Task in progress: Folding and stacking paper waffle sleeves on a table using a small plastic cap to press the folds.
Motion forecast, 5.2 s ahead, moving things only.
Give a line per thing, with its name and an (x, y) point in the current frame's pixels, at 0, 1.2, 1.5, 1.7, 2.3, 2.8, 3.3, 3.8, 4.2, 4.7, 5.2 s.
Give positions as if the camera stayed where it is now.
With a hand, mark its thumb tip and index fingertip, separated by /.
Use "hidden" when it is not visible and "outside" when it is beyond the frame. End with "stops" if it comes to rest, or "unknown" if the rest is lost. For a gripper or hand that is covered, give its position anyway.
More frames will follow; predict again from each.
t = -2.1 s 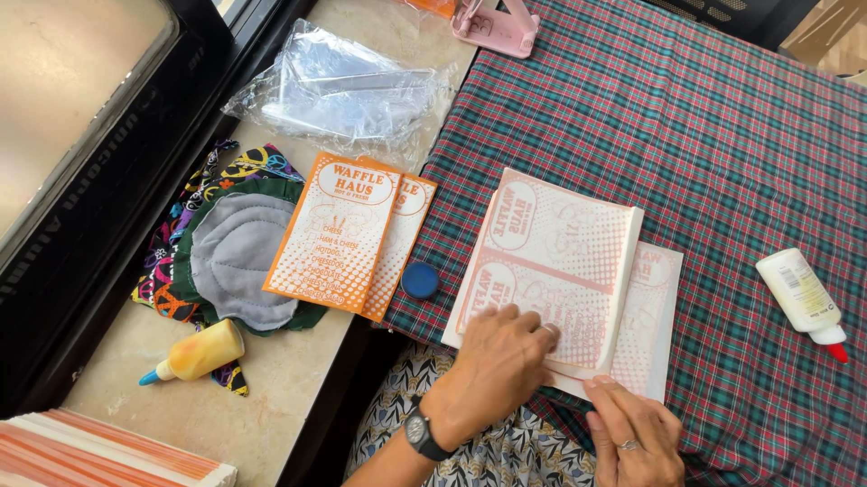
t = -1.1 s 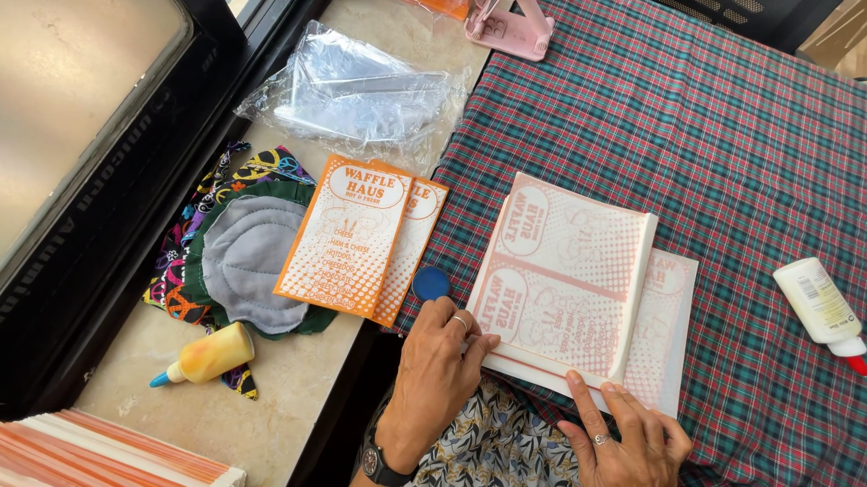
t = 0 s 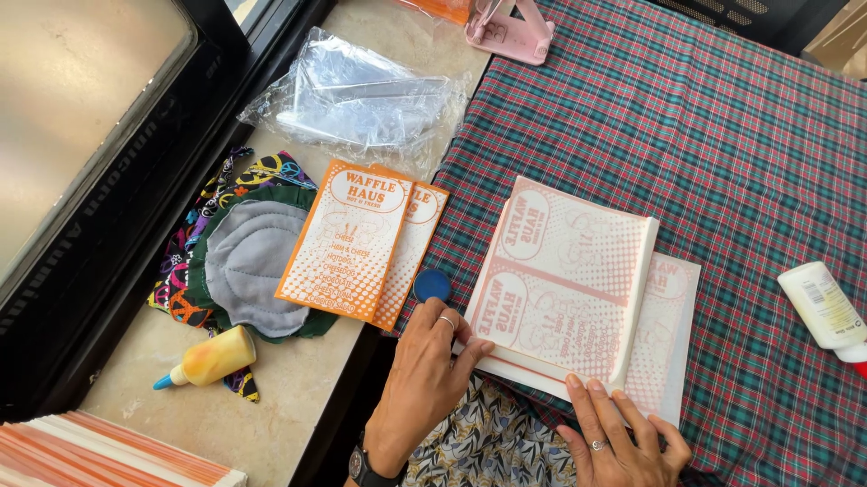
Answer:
left hand: (487, 342)/(464, 342) (486, 359)/(497, 353) (512, 346)/(486, 344) (481, 334)/(475, 327) (454, 294)/(447, 269) (526, 371)/(540, 347) (543, 387)/(545, 362) (573, 403)/(573, 374) (492, 338)/(491, 318) (468, 320)/(463, 296) (472, 323)/(479, 299)
right hand: (562, 424)/(577, 378) (554, 411)/(562, 377) (560, 410)/(562, 376) (562, 412)/(562, 377) (564, 414)/(565, 379) (573, 411)/(567, 378) (568, 411)/(567, 377) (597, 436)/(605, 375) (604, 444)/(606, 374) (615, 446)/(607, 377) (615, 448)/(607, 377)

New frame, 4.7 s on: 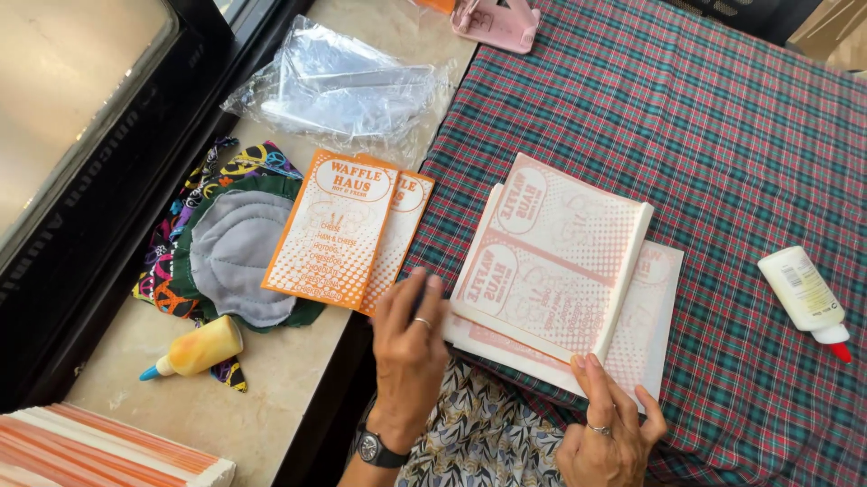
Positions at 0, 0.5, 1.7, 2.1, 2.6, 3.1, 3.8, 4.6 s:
small blue plastic cap: hidden hidden (550, 356) (565, 367) (585, 385) (613, 380) (605, 360) (731, 277)
orange and white paper waffle sleeve: (554, 260) (554, 259) (555, 267) (553, 262) (554, 265) (542, 274) (545, 278) (544, 282)
left hand: (453, 308)/(448, 284) (458, 310)/(464, 287) (533, 374)/(534, 347) (521, 347)/(522, 341) (524, 347)/(522, 342) (566, 388)/(558, 384) (573, 401)/(572, 385) (563, 395)/(564, 397)
right hand: (598, 429)/(590, 362) (599, 431)/(590, 362) (550, 394)/(558, 361) (548, 380)/(562, 367) (565, 386)/(583, 365) (588, 376)/(605, 364) (586, 361)/(603, 341) (698, 258)/(722, 261)

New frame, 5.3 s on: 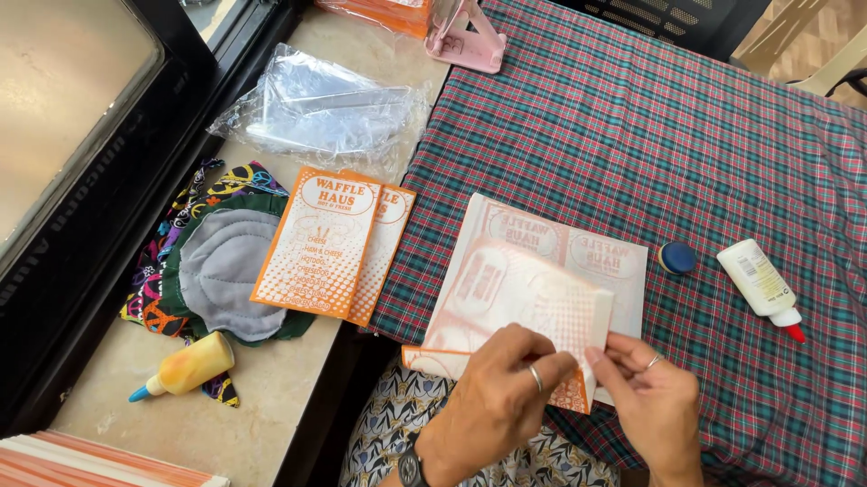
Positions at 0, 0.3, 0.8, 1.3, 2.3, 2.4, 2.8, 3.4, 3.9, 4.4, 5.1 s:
orange and white paper waffle sleeve: (515, 325) (497, 362) (495, 362) (491, 376) (516, 390) (525, 398) (656, 387) (541, 292) stops
left hand: (557, 371)/(574, 359) (567, 338)/(582, 302) (560, 332)/(573, 319) (545, 324)/(551, 324) (551, 344)/(556, 343) (559, 348)/(562, 345) (621, 362)/(650, 362) (494, 369)/(512, 361) (512, 362)/(513, 358) (515, 349)/(526, 332) (512, 359)/(513, 309)
right hand: (591, 360)/(593, 336) (577, 386)/(571, 362) (580, 393)/(574, 360) (579, 417)/(584, 408) (608, 427)/(605, 401) (607, 428)/(618, 387) (670, 381)/(685, 375) (564, 372)/(562, 362) stops

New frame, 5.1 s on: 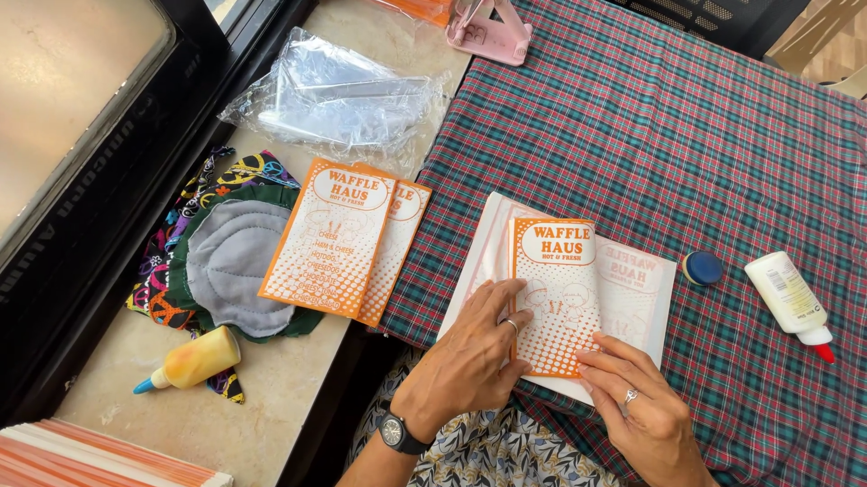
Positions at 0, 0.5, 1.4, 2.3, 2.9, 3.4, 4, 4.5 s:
small blue plastic cap: (702, 268) (702, 268) (702, 268) (584, 356) (591, 371) (603, 305) (588, 306) (635, 358)
left hand: (525, 367)/(529, 315) (525, 374)/(526, 318) (527, 370)/(529, 317) (524, 372)/(527, 319) (522, 372)/(522, 318) (522, 374)/(543, 337) stops
right hand: (583, 381)/(578, 370) (584, 352)/(590, 316) (606, 344)/(611, 309) (573, 367)/(578, 338) (573, 374)/(584, 351) (583, 313)/(597, 290) (569, 315)/(578, 292) (615, 371)/(630, 350)

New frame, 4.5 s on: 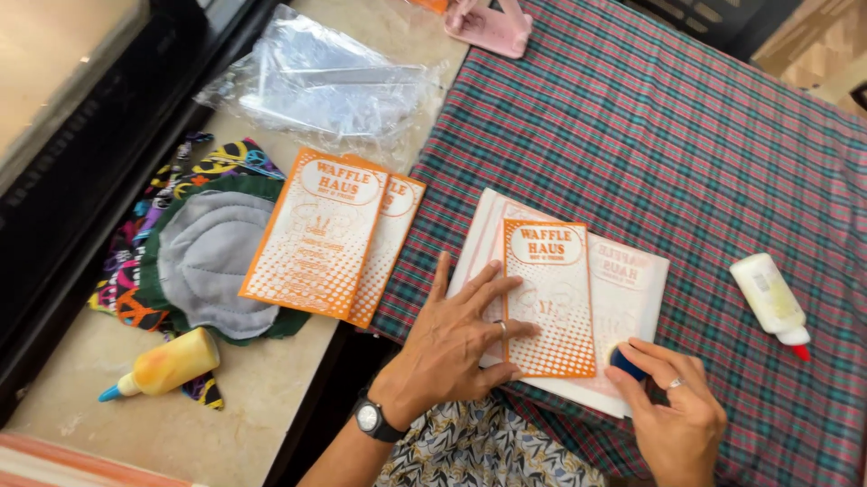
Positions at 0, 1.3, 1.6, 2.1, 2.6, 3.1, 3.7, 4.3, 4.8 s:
small blue plastic cap: (627, 363) (597, 370) (602, 371) (589, 232) (654, 375) (696, 379) (711, 377) (714, 381) (724, 370)
orange and white paper waffle sleeve: (547, 299) (548, 299) (551, 303) (552, 300) (558, 304) (553, 305) (552, 339) (556, 342) (369, 260)
left hand: (514, 384)/(537, 339) (516, 374)/(539, 334) (515, 374)/(539, 335) (520, 371)/(535, 318) (528, 378)/(525, 288) (521, 382)/(536, 344) (543, 376)/(528, 376) (555, 370)/(551, 374) (293, 230)/(301, 206)
right hand: (606, 375)/(622, 354) (564, 377)/(579, 348) (578, 372)/(597, 347) (556, 243)/(571, 222) (614, 378)/(631, 355) (664, 372)/(682, 356) (691, 363)/(716, 355) (692, 369)/(717, 360) (692, 362)/(740, 356)

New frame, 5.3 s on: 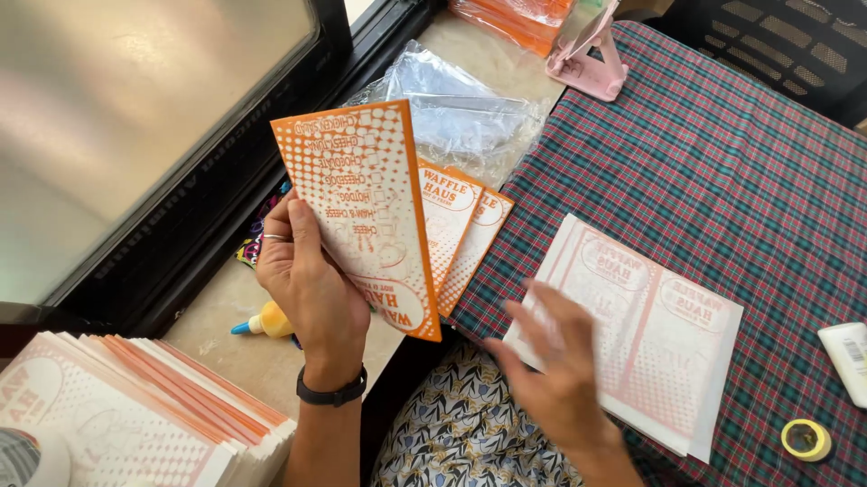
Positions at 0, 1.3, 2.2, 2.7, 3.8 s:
orange and white paper waffle sleeve: (363, 216) (469, 248) (492, 253) (545, 304) (517, 272)
bunch of folded orange waffle sleeves: (458, 227) (517, 253) (524, 227) (606, 281) (534, 235)
left hand: (292, 207)/(299, 193) (416, 215)/(427, 219) (425, 230)/(432, 221) (494, 255)/(505, 255) (464, 261)/(470, 228)
right hand: (499, 339)/(516, 305) (541, 203)/(541, 206) (573, 249)/(573, 227) (647, 225)/(605, 191) (530, 269)/(577, 213)

